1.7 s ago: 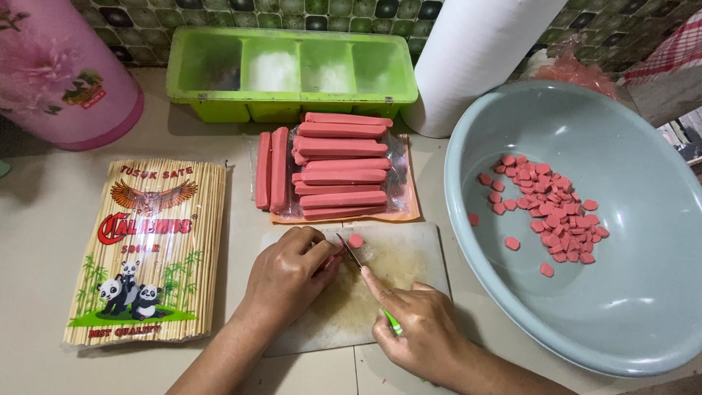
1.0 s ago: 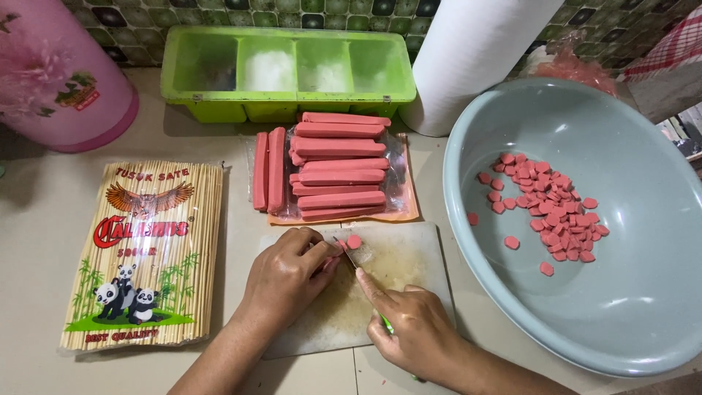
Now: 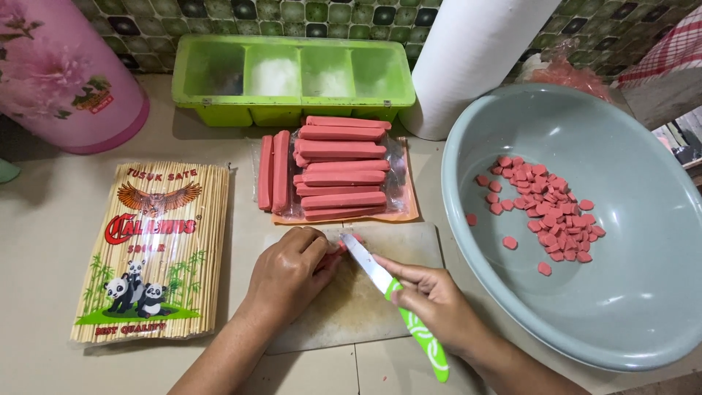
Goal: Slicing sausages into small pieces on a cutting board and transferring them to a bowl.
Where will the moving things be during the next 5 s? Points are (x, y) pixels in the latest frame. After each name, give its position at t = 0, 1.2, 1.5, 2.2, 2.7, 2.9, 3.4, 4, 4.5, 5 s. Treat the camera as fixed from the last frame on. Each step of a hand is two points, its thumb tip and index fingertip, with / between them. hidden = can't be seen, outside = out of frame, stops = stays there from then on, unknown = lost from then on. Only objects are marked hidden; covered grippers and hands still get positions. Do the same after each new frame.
green-handled knife: (394, 294) (375, 304) (373, 304) (380, 299) (388, 290) (381, 299) (374, 305) (370, 306) (370, 305) (380, 297)
right hand: (392, 296)/(371, 259) (380, 311)/(361, 269) (378, 310)/(359, 268) (381, 308)/(360, 264) (388, 300)/(371, 253) (380, 305)/(362, 263) (378, 310)/(358, 269) (374, 310)/(354, 271) (374, 311)/(353, 271) (383, 303)/(357, 263)

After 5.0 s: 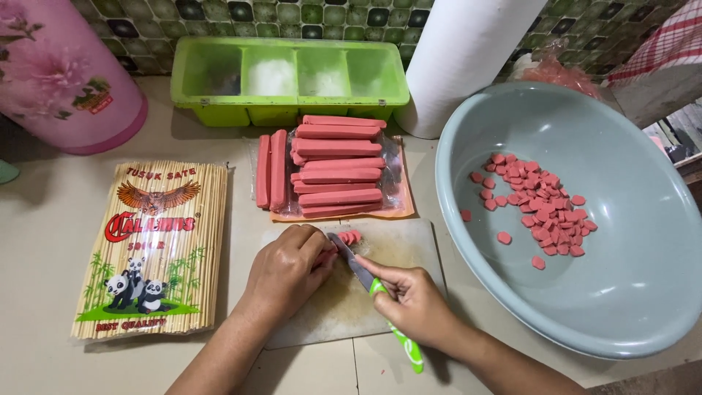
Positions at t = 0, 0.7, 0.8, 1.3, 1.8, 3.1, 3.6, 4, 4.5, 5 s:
green-handled knife: (377, 291) (375, 289) (374, 291) (368, 297) (364, 299) (366, 301) (376, 290) (384, 287) (371, 293) (366, 298)

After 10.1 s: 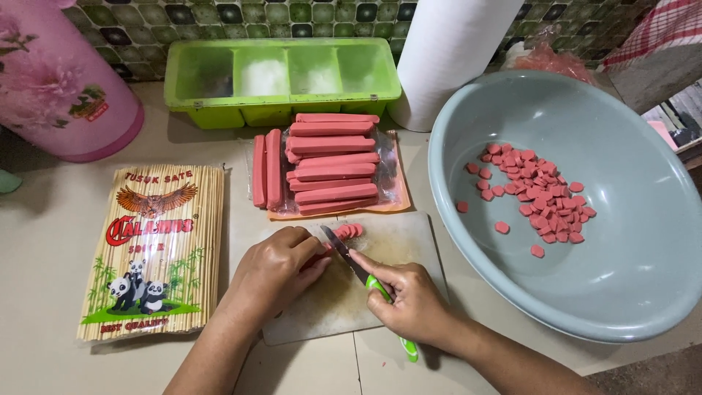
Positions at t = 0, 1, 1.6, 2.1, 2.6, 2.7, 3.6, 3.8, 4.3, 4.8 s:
green-handled knife: (373, 284) (366, 294) (362, 295) (364, 295) (371, 290) (372, 286) (362, 298) stops
right hand: (377, 293)/(349, 253) (368, 297)/(344, 260) (365, 300)/(343, 260) (366, 300)/(344, 261) (375, 297)/(349, 254) (375, 295)/(353, 251) (366, 303)/(344, 265) stops

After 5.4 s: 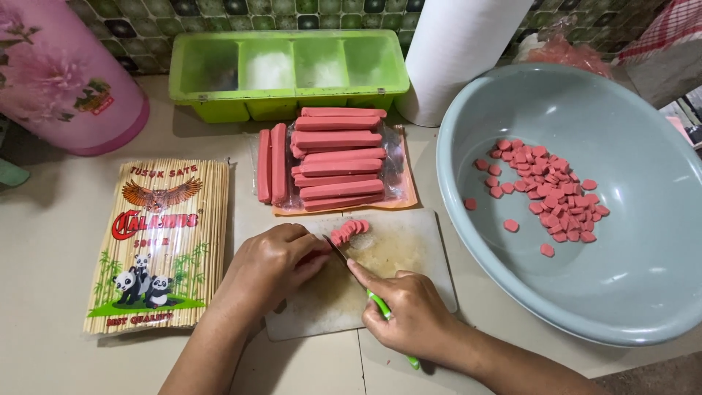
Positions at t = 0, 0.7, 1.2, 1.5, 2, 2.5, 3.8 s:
green-handled knife: (369, 294) (370, 292) (366, 296) (364, 295) (363, 294) (363, 294) (387, 293)
right hand: (375, 300)/(349, 260) (374, 296)/(351, 255) (373, 302)/(347, 262) (371, 302)/(347, 262) (370, 302)/(346, 260) (370, 303)/(346, 263) (390, 300)/(364, 257)

